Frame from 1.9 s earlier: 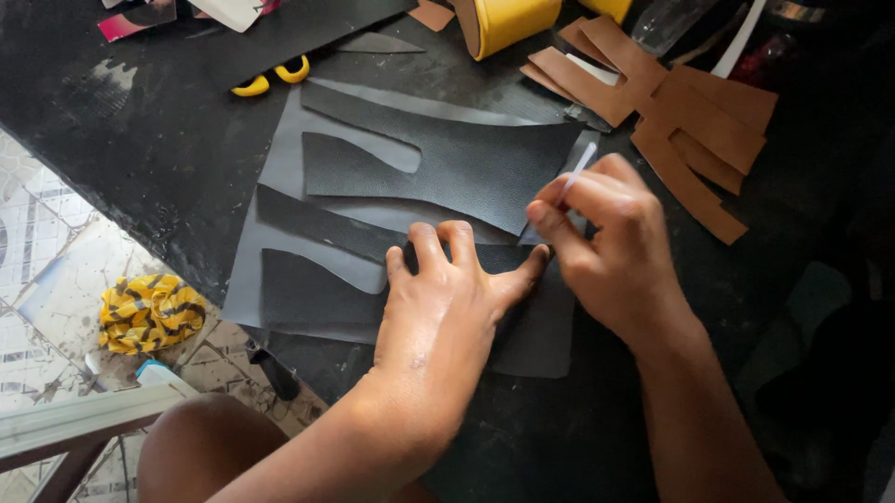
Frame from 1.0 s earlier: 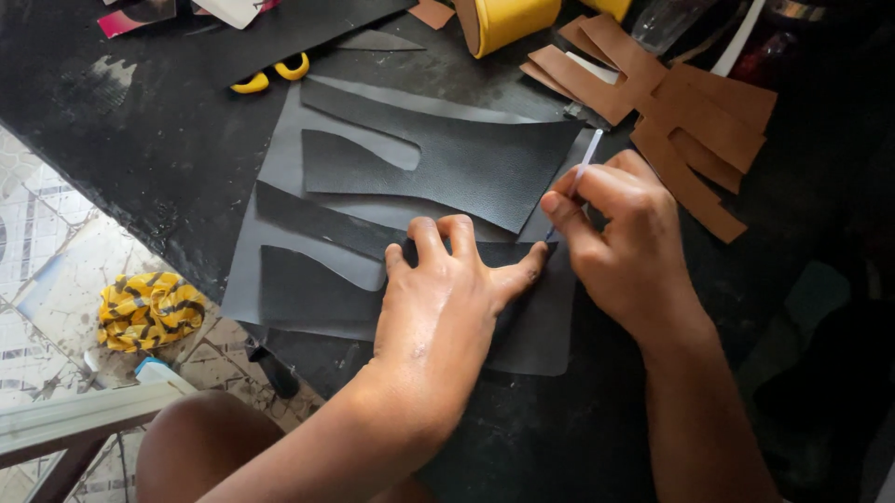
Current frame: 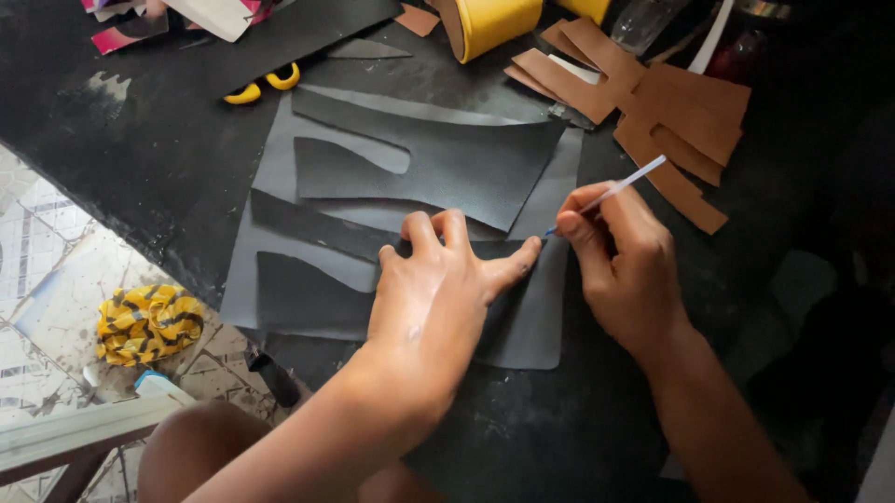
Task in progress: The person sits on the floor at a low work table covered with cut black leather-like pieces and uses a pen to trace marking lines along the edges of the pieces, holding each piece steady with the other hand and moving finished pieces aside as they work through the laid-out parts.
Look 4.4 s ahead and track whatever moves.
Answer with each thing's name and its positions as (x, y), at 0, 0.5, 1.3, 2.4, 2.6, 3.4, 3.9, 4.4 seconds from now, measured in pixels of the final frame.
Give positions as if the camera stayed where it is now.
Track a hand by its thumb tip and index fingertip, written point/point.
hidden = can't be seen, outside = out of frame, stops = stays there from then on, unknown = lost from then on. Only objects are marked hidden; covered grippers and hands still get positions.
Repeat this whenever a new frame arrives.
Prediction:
thin white pen with blue tip: (604, 196) (594, 199) (597, 203) (594, 207) (581, 221) (633, 199) (624, 202) (592, 211)
left hand: (451, 275)/(536, 229) (447, 276)/(536, 230) (442, 275)/(532, 234) (446, 273)/(536, 231) (443, 279)/(534, 230) (440, 277)/(538, 226) (445, 259)/(522, 233) (473, 289)/(529, 236)
right hand: (561, 211)/(570, 213) (558, 214)/(563, 216) (562, 215)/(569, 219) (555, 220)/(563, 221) (547, 226)/(557, 226) (571, 215)/(578, 219) (569, 210)/(578, 217) (551, 221)/(560, 223)

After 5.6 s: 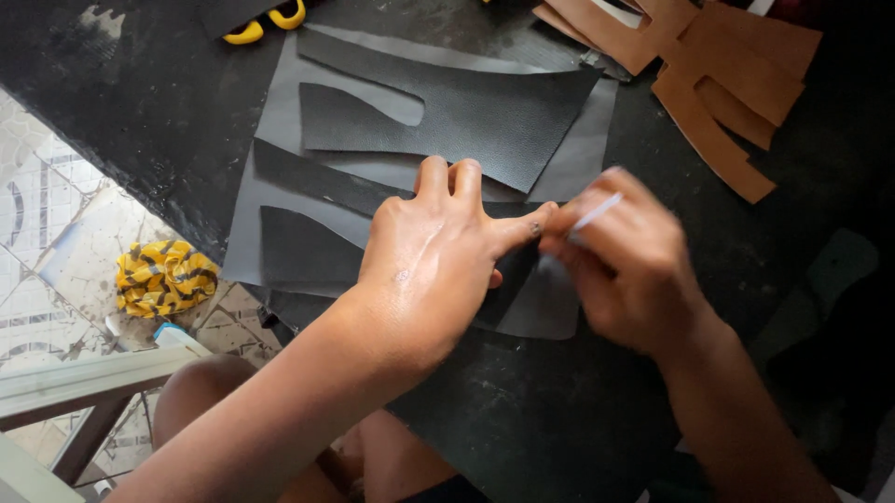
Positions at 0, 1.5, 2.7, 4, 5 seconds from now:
thin white pen with blue tip: (583, 222) (560, 262) (649, 228) (565, 276) (585, 324)
left hand: (491, 269)/(558, 197) (493, 260)/(557, 197) (493, 293)/(569, 214) (496, 290)/(569, 205) (499, 306)/(567, 208)
right hand: (550, 230)/(557, 225) (532, 273)/(540, 272) (584, 240)/(588, 243) (517, 313)/(528, 309) (515, 310)/(518, 315)

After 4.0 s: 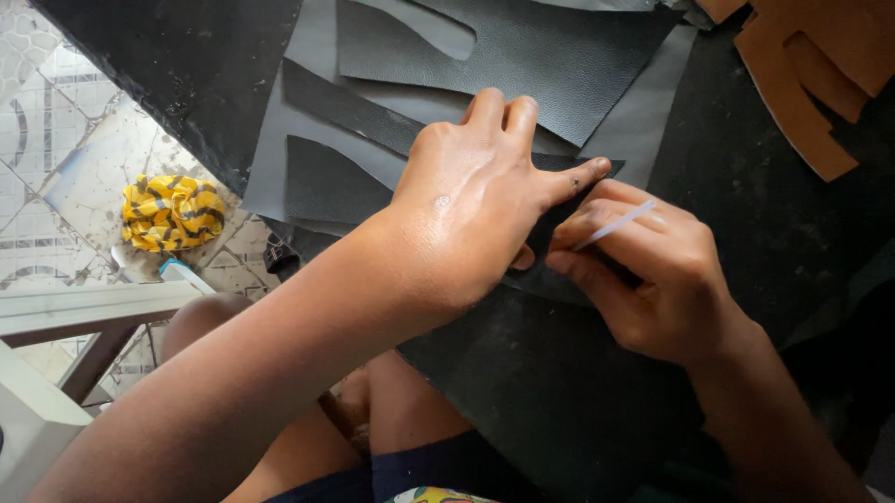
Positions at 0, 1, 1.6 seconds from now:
thin white pen with blue tip: (604, 231) (632, 278) (570, 299)
right hand: (547, 268)/(560, 265) (552, 262)/(556, 266) (517, 275)/(520, 276)

